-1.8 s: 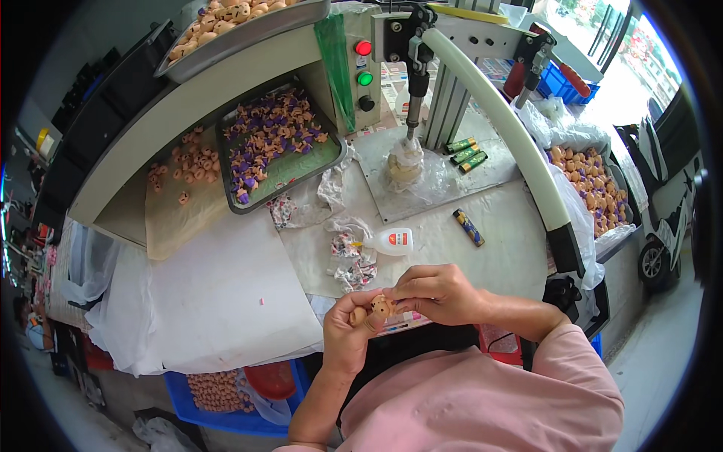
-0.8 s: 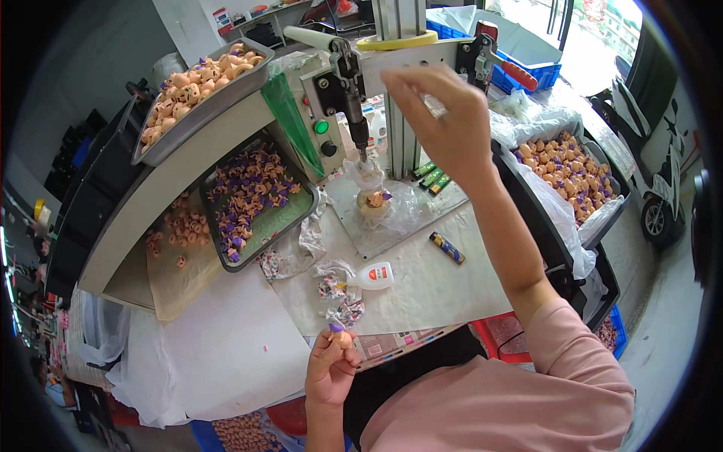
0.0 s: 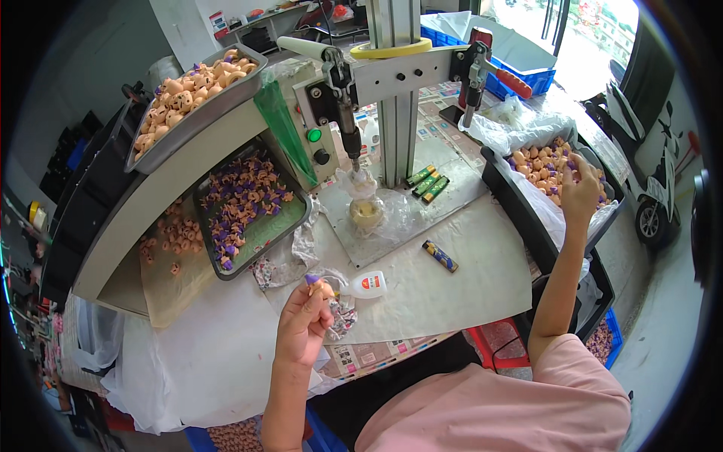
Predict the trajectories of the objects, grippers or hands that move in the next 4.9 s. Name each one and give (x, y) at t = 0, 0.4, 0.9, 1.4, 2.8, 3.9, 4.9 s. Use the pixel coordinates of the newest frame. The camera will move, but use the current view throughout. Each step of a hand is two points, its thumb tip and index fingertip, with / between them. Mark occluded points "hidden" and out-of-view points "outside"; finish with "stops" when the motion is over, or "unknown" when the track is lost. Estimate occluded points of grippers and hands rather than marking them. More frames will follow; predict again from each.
white glue bottle with yellow nozzle: (366, 285) (366, 285) (366, 285) (366, 285) (407, 316) stops
long white press lever: (302, 46) (302, 46) (302, 46) (421, 170) (422, 160) stops
small doll with purple body: (320, 288) (363, 213) (376, 209) hidden hidden hidden hidden
left hand: (315, 294)/(320, 282) (370, 215)/(360, 210) (380, 213)/(365, 209) (359, 227)/(349, 213) (348, 336)/(341, 316) stops
right hand: (570, 164)/(574, 153) (513, 179)/(510, 168) (360, 77)/(373, 26) (420, 210)/(417, 167) (378, 337)/(387, 310) (381, 335)/(389, 312) (384, 332)/(389, 310)

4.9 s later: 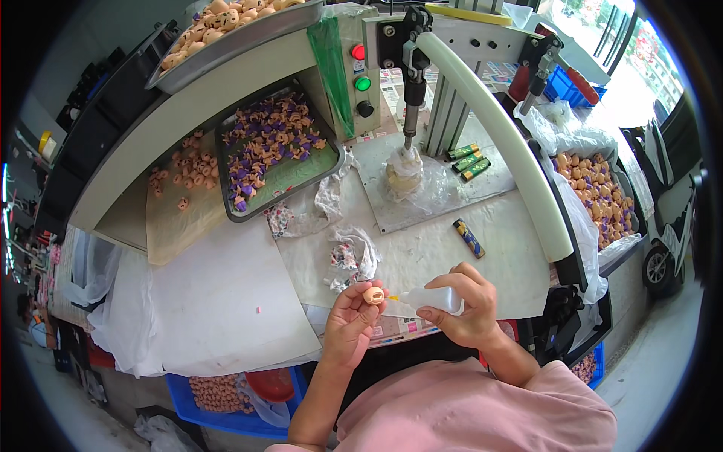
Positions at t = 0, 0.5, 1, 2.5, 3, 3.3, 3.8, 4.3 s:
white glue bottle with yellow nozzle: (434, 298) (395, 266) (388, 254) stops
long white press lever: (509, 136) (509, 136) (509, 136) (509, 136) (509, 136) (509, 136) (464, 1) outside
peach doll head: (374, 295) (359, 306) (320, 327) (340, 327) (349, 330) (354, 327) (350, 309) (304, 323)
small purple doll body: hidden hidden hidden (350, 323) (359, 325) (363, 321) (354, 294) (303, 310)
left hand: (375, 310)/(367, 285) (359, 319)/(353, 295) (317, 341)/(314, 315) (330, 339)/(340, 311) (345, 341)/(347, 317) (346, 336)/(352, 316) (343, 317)/(345, 301) (297, 330)/(297, 313)
right hand: (420, 311)/(432, 288) (391, 277)/(403, 256) (311, 190)/(305, 178) (362, 330)/(350, 326) (371, 331)/(354, 331) (373, 325)/(361, 324) outside (441, 170)/(437, 159)

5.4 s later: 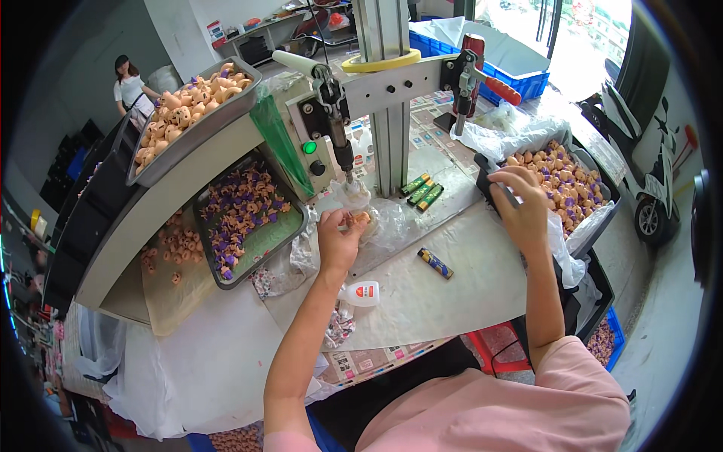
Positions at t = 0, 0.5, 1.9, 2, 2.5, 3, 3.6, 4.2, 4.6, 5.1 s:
white glue bottle with yellow nozzle: (361, 294) (361, 294) (361, 294) (361, 294) (361, 294) (361, 294) (361, 294) (400, 318) (403, 332) (401, 331)
peach doll head: hidden hidden hidden hidden hidden hidden (213, 321) (319, 340) (340, 338) (342, 339)
peach doll head: hidden hidden hidden hidden hidden hidden (220, 336) (321, 355) (324, 352) (329, 350)
peach doll head: hidden hidden hidden hidden hidden hidden (219, 350) (320, 368) (339, 366) (340, 368)
left hand: (366, 222)/(356, 219) (366, 227)/(353, 217) (187, 264)/(153, 259) (190, 256)/(157, 245) (177, 252)/(166, 243) (163, 265)/(166, 271) (204, 326)/(207, 311) (310, 348)/(313, 331) (336, 346)/(333, 330) (338, 347)/(335, 332)
right hand: (501, 186)/(499, 174) (336, 92)/(345, 53) (392, 314)/(380, 305) (385, 318)/(373, 309) (360, 327)/(349, 319) (373, 339)/(363, 333) (342, 304)/(334, 284) (370, 344)/(376, 312) (373, 355)/(381, 324) (372, 351)/(380, 325)

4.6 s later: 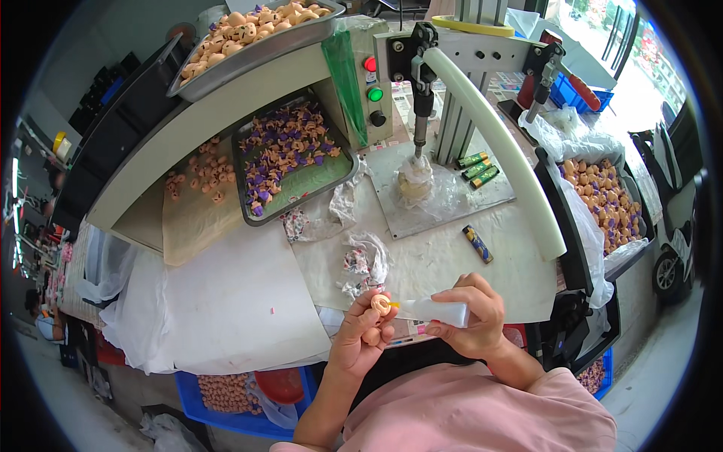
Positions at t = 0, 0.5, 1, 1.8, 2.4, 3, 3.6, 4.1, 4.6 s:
white glue bottle with yellow nozzle: (439, 312) (439, 311) (445, 317) (448, 313) (436, 309) (394, 267) (395, 252) stops
peach doll head: (381, 304) (382, 305) (383, 305) (386, 305) (369, 311) (345, 314) (305, 328) (303, 312) (346, 318)
small purple doll body: hidden hidden hidden hidden hidden hidden hidden (307, 276) (352, 313)
peach doll head: (360, 317) (365, 315) (369, 313) (374, 313) (358, 320) (341, 332) (304, 346) (292, 323) (327, 327)
peach doll head: (372, 336) (372, 338) hidden hidden (360, 342) (336, 350) (301, 363) (295, 346) hidden
left hand: (375, 313)/(375, 294) (376, 314)/(375, 297) (381, 320)/(370, 300) (384, 321)/(372, 298) (366, 324)/(358, 303) (330, 319)/(347, 306) (291, 330)/(309, 319) (294, 323)/(301, 302) (339, 327)/(340, 306)
right hand: (420, 331)/(438, 299) (419, 327)/(436, 299) (424, 331)/(439, 304) (431, 325)/(448, 299) (411, 328)/(426, 301) (381, 281)/(390, 260) (304, 160)/(292, 158) (308, 286)/(301, 272) (358, 323)/(343, 308)

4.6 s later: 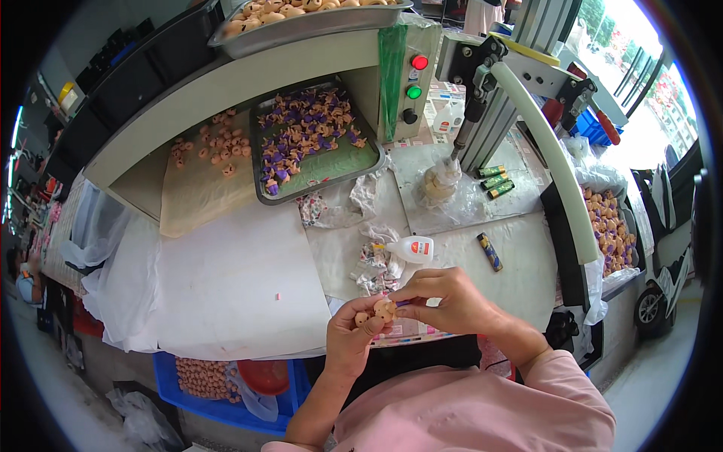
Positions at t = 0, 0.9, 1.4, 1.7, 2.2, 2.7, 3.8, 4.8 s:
white glue bottle with yellow nozzle: (413, 249) (413, 249) (413, 249) (413, 249) (413, 249) (413, 249) (413, 249) (432, 264)
long white press lever: (557, 153) (557, 153) (555, 158) (500, 7) (460, 12) (460, 12) outside (565, 162)
peach doll head: hidden hidden hidden (512, 179) (468, 183) hidden hidden hidden
small purple doll body: hidden hidden hidden (514, 173) (473, 180) hidden hidden hidden
peach doll head: (384, 310) (392, 317) (399, 298) (414, 312) (403, 297) (451, 211) (469, 189) hidden
small purple doll body: (400, 304) (406, 308) (408, 287) (418, 298) (399, 282) (445, 198) hidden hidden
peach doll head: (363, 319) (365, 322) hidden hidden hidden (430, 217) (453, 188) (409, 279)
left hand: (378, 319)/(376, 298) (392, 325)/(387, 309) (390, 303)/(388, 294) (401, 312)/(404, 304) (392, 300)/(397, 282) (451, 213)/(450, 211) (468, 194)/(455, 191) (404, 282)/(411, 263)
right hand: (405, 315)/(392, 298) (411, 317)/(398, 301) (523, 199)/(524, 148) outside (465, 194)/(467, 178) (622, 214)/(631, 206) (562, 10)/(551, 4) (453, 272)/(457, 248)

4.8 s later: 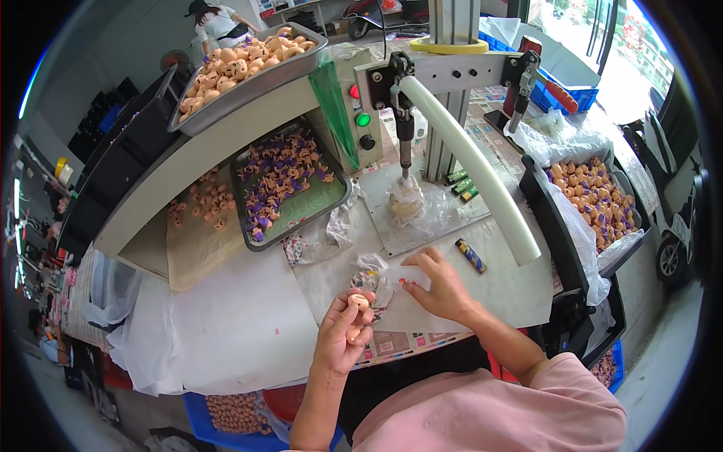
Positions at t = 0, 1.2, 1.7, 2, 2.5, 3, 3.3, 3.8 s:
white glue bottle with yellow nozzle: (409, 277) (429, 305) (433, 308) (429, 311) (432, 304) (425, 287) (387, 283) hidden
peach doll head: (358, 302) (375, 306) (375, 306) (376, 306) (376, 306) (371, 309) (340, 309) (309, 336)
left hand: (352, 305)/(358, 287) (372, 315)/(371, 297) (375, 318)/(370, 298) (376, 319)/(370, 298) (377, 318)/(370, 297) (371, 321)/(365, 300) (338, 321)/(334, 301) (303, 347)/(304, 326)
right hand: (408, 287)/(408, 264) (410, 317)/(419, 295) (415, 321)/(427, 296) (414, 322)/(424, 298) (417, 316)/(427, 293) (415, 297)/(424, 281) (388, 289)/(393, 269) (260, 238)/(253, 228)

